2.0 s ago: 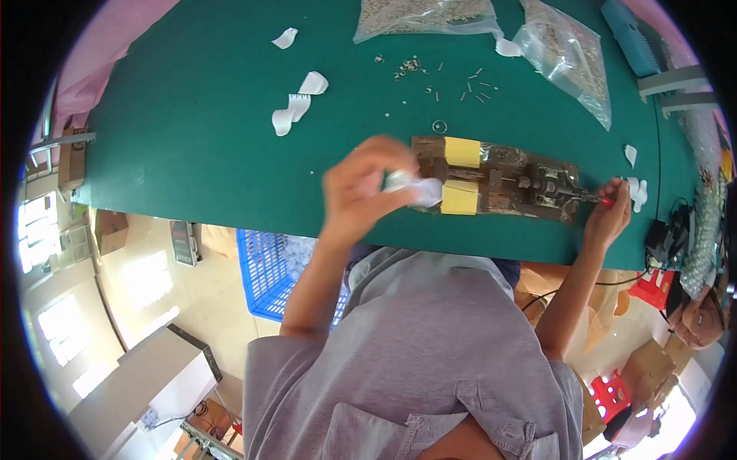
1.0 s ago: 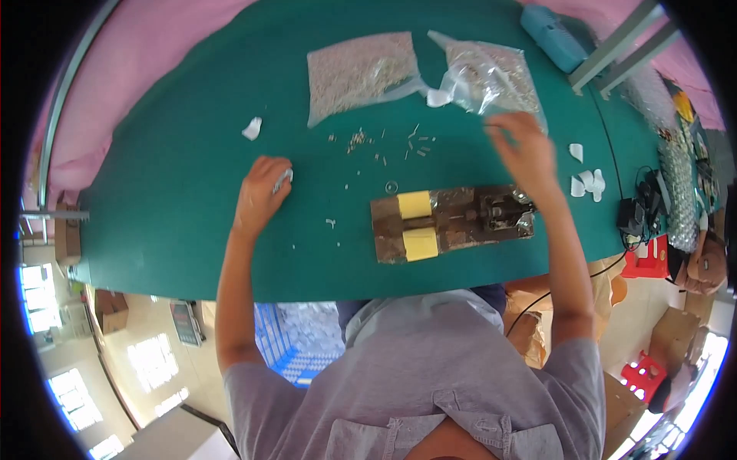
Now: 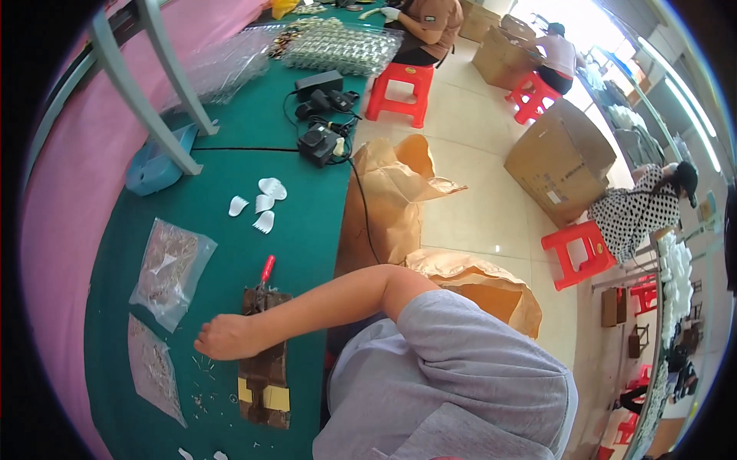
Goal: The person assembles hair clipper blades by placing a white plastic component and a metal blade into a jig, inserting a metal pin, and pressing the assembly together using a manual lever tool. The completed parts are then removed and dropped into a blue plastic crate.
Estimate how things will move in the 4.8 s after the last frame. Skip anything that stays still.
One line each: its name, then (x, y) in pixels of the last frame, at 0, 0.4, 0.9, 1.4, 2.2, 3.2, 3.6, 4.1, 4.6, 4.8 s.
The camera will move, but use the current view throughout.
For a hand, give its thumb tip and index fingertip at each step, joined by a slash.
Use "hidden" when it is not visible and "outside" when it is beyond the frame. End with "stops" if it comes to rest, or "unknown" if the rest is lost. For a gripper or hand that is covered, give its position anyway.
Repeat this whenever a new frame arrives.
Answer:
white toothed plastic piece: (241, 441) (258, 419) (270, 412) (267, 405) (261, 395) stops
white toothed plastic piece: (195, 351) (220, 357) (220, 367) (245, 413) (246, 408) stops
white toothed plastic piece: (237, 206) (237, 206) (237, 206) (237, 206) (237, 206) (237, 206) (237, 206) (243, 198) (205, 301) (227, 365)
left hand: outside (255, 425)/(242, 416) (280, 416)/(267, 412) (282, 408)/(268, 402) (270, 398)/(253, 398) stops
right hand: (218, 348)/(209, 342) (234, 351)/(228, 351) (225, 347)/(214, 350) (252, 398)/(250, 399) (267, 387)/(263, 390) (252, 386)/(243, 386) (256, 387)/(248, 391) (248, 191)/(240, 187) (208, 296)/(202, 290) (225, 357)/(227, 351)

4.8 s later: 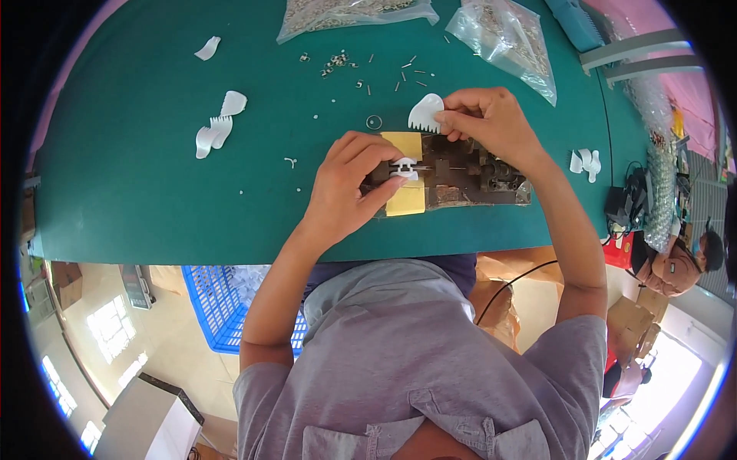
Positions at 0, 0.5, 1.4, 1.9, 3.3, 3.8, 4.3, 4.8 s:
red-handled press lever: (552, 177) (552, 177) (552, 177) (552, 177) (556, 176) (582, 179) (570, 176) (555, 178)
white toothed plastic piece: (405, 175) (406, 176) (409, 177) (409, 178) (395, 170) (391, 173) (388, 169) hidden
white toothed plastic piece: (405, 162) (405, 164) (408, 166) (406, 166) (396, 161) (392, 163) (387, 158) hidden
left hand: (394, 181)/(394, 160) (396, 182)/(394, 162) (403, 182)/(397, 165) (404, 183)/(399, 166) (399, 175)/(392, 162) (401, 176)/(392, 164) (388, 170)/(376, 153) (223, 137)/(222, 107)
right hand: (443, 113)/(444, 114) (403, 88)/(404, 86) (414, 157)/(417, 149) (416, 169)/(418, 161) (548, 149)/(543, 142) (608, 148)/(585, 152) (594, 153)/(584, 159) (568, 143)/(567, 137)

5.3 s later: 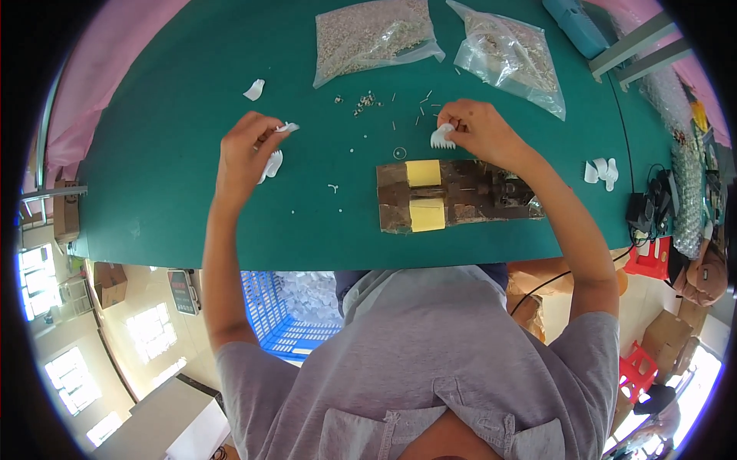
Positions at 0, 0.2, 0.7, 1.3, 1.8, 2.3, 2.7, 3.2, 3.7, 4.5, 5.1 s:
white toothed plastic piece: (443, 137) (422, 154) (420, 186) (424, 187) (425, 189) (426, 188) (426, 188) (427, 189) (425, 188) stops
white toothed plastic piece: (287, 128) (412, 219) (421, 199) (424, 199) (427, 199) (428, 199) (430, 197) (431, 199) (430, 198) (427, 199) (423, 197)
left hand: (280, 143)/(285, 128) (396, 222)/(402, 215) (412, 201)/(409, 162) (415, 204)/(417, 181) (422, 205)/(420, 188) (420, 203)/(421, 185) (427, 205)/(425, 186) (429, 207)/(426, 187) (426, 205)/(424, 186) stops
right hand: (449, 134)/(440, 121) (432, 152)/(421, 141) (434, 190)/(422, 172) (453, 156)/(441, 134) (444, 116)/(449, 114) (443, 191)/(445, 184) (415, 120)/(412, 113) (389, 104)/(390, 98) (440, 189)/(437, 183) (435, 190)/(437, 185) (422, 193)/(424, 179)

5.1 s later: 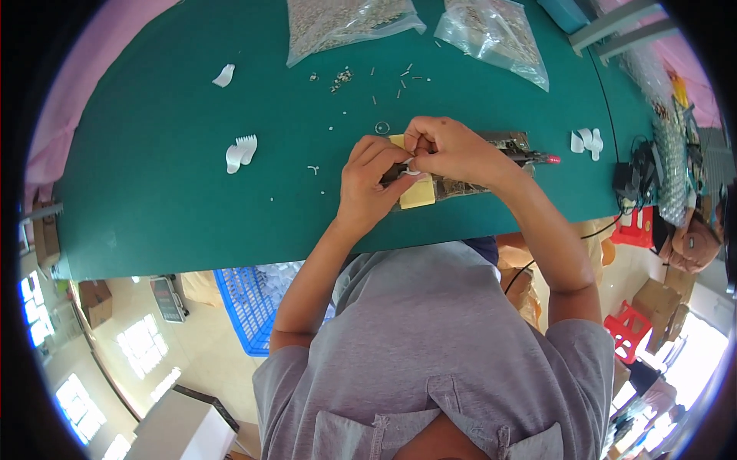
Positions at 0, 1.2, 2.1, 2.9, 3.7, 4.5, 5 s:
red-handled press lever: (553, 159) (575, 156) (564, 162) (550, 158) stops
right hand: (410, 168)/(411, 154) (601, 122)/(583, 133) (579, 132)/(571, 141) (461, 169)/(454, 157) (433, 173)/(428, 165) (436, 169)/(438, 162) (436, 172)/(435, 165)

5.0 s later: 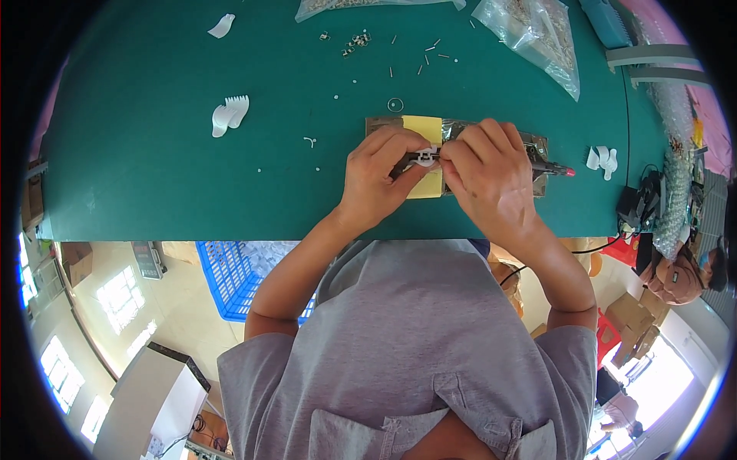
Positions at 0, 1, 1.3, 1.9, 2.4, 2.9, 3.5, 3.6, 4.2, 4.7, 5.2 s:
red-handled press lever: (569, 171) (569, 171) (569, 171) (569, 171) (569, 171) (560, 169) (563, 171) (568, 170) (591, 175) stops
right hand: (449, 164)/(451, 158) (451, 160)/(456, 158) (447, 163)/(453, 161) (450, 161)/(455, 159) (456, 158)/(448, 151) (558, 147)/(549, 143) (557, 146)/(555, 142) (572, 151)/(562, 153) (605, 133)/(597, 139) (594, 140)/(582, 143) (602, 138)/(590, 139)

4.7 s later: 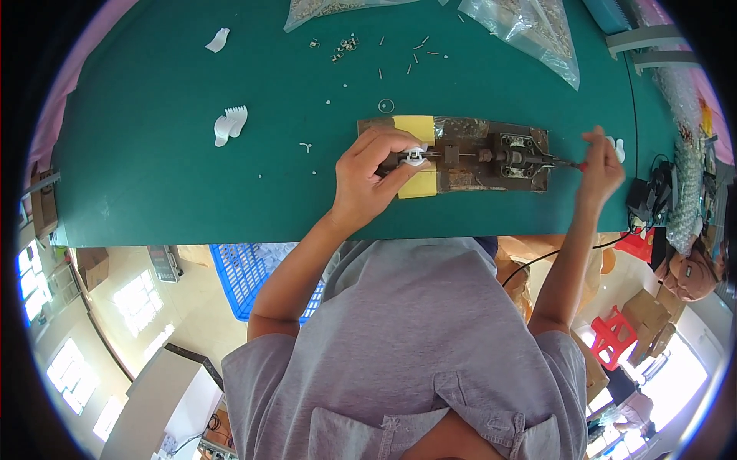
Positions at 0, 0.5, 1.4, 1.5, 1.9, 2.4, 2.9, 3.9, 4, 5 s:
right hand: (597, 130)/(585, 134) (605, 128)/(593, 130) (619, 126)/(603, 128) (620, 127)/(603, 128) (617, 126)/(601, 128) (616, 127)/(600, 125) (448, 167)/(436, 152) (434, 153)/(432, 150) stops

